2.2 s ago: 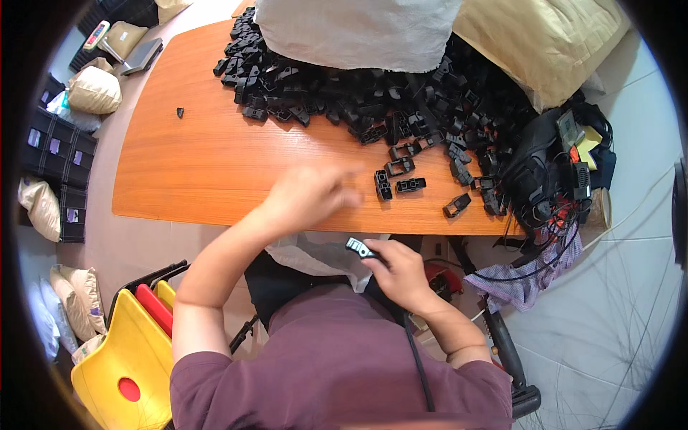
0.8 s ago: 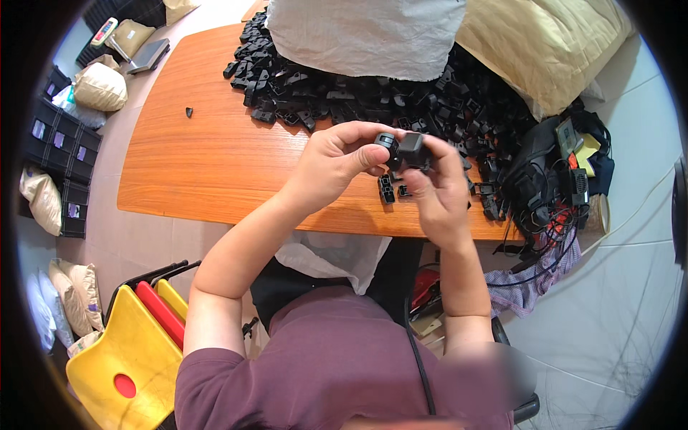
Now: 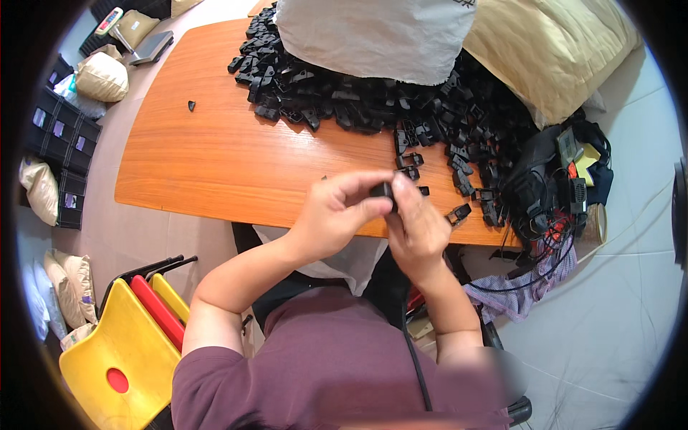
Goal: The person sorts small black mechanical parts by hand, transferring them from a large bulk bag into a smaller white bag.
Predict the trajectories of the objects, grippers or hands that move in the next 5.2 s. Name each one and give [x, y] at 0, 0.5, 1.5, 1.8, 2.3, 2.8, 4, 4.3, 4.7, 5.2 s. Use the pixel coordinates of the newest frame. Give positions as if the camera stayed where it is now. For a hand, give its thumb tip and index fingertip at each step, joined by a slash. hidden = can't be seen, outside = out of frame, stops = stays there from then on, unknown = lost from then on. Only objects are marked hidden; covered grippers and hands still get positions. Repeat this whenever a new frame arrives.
black plastic lever insert: hidden hidden [397, 144] [390, 149] [375, 201] hidden hidden hidden hidden hidden
black plastic housing: hidden hidden [429, 131] [407, 147] [384, 209] hidden hidden hidden hidden hidden
black plastic lever insert: hidden hidden hidden hidden [365, 137] [368, 131] [379, 143] [380, 143] [390, 154] [378, 204]
black plastic housing: hidden hidden hidden hidden [426, 143] [426, 137] [412, 141] [402, 148] [405, 155] [386, 209]
left hand: [384, 205]/[388, 171] [361, 134]/[362, 122] [392, 154]/[397, 129] [389, 157]/[395, 141] [373, 200]/[376, 163] [365, 139]/[367, 116] [378, 154]/[379, 131] [384, 155]/[385, 133] [391, 166]/[396, 140] [371, 212]/[378, 173]
right hand: [389, 205]/[397, 181] [425, 158]/[427, 147] [419, 134]/[431, 132] [411, 163]/[423, 147] [379, 224]/[388, 201] [429, 144]/[432, 133] [411, 147]/[412, 123] [402, 162]/[409, 139] [409, 172]/[417, 144] [377, 223]/[392, 202]

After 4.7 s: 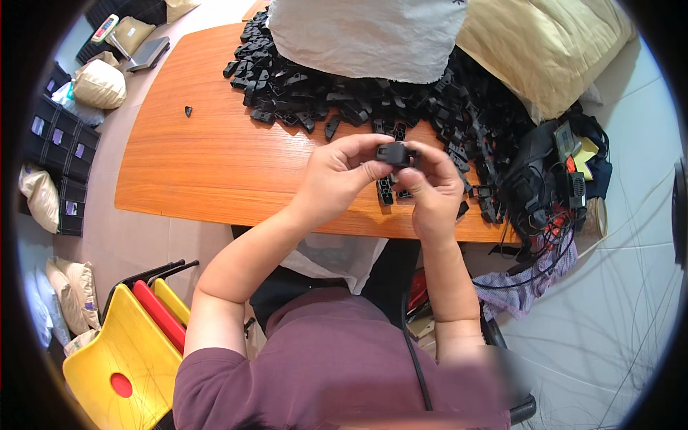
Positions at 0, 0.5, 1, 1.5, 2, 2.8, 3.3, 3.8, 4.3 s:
black plastic lever insert: [385, 154] [374, 204] hidden hidden hidden hidden hidden hidden hidden
black plastic housing: [399, 155] [381, 209] hidden hidden hidden hidden hidden hidden hidden
black plastic lever insert: [332, 127] [332, 127] [339, 134] [379, 155] [388, 169] [390, 175] [384, 194] [373, 219] hidden
black plastic housing: hidden hidden hidden [423, 164] [403, 167] [411, 175] [396, 202] [381, 226] hidden
left hand: [386, 166]/[391, 140] [367, 212]/[373, 174] [333, 141]/[328, 134] [375, 165]/[378, 142] [380, 176]/[385, 155] [390, 185]/[400, 157] [376, 203]/[380, 165] [361, 234]/[370, 174] [365, 193]/[379, 182]
right hand: [404, 171]/[412, 143] [374, 223]/[388, 202] [440, 189]/[448, 182] [417, 171]/[428, 138] [400, 184]/[410, 159] [422, 192]/[422, 164] [378, 223]/[397, 178] [376, 242]/[386, 220] [442, 226]/[437, 210]

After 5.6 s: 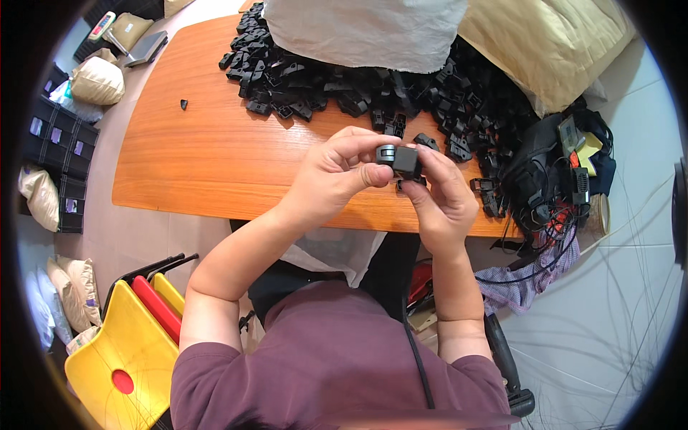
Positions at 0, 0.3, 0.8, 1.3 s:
black plastic housing: [406, 162] [409, 160] [390, 166] hidden
left hand: [389, 175]/[396, 141] [389, 173]/[399, 144] [387, 183]/[387, 146] [379, 150]/[388, 133]
right hand: [403, 183]/[416, 149] [407, 182]/[419, 149] [402, 185]/[402, 164] [411, 190]/[412, 173]

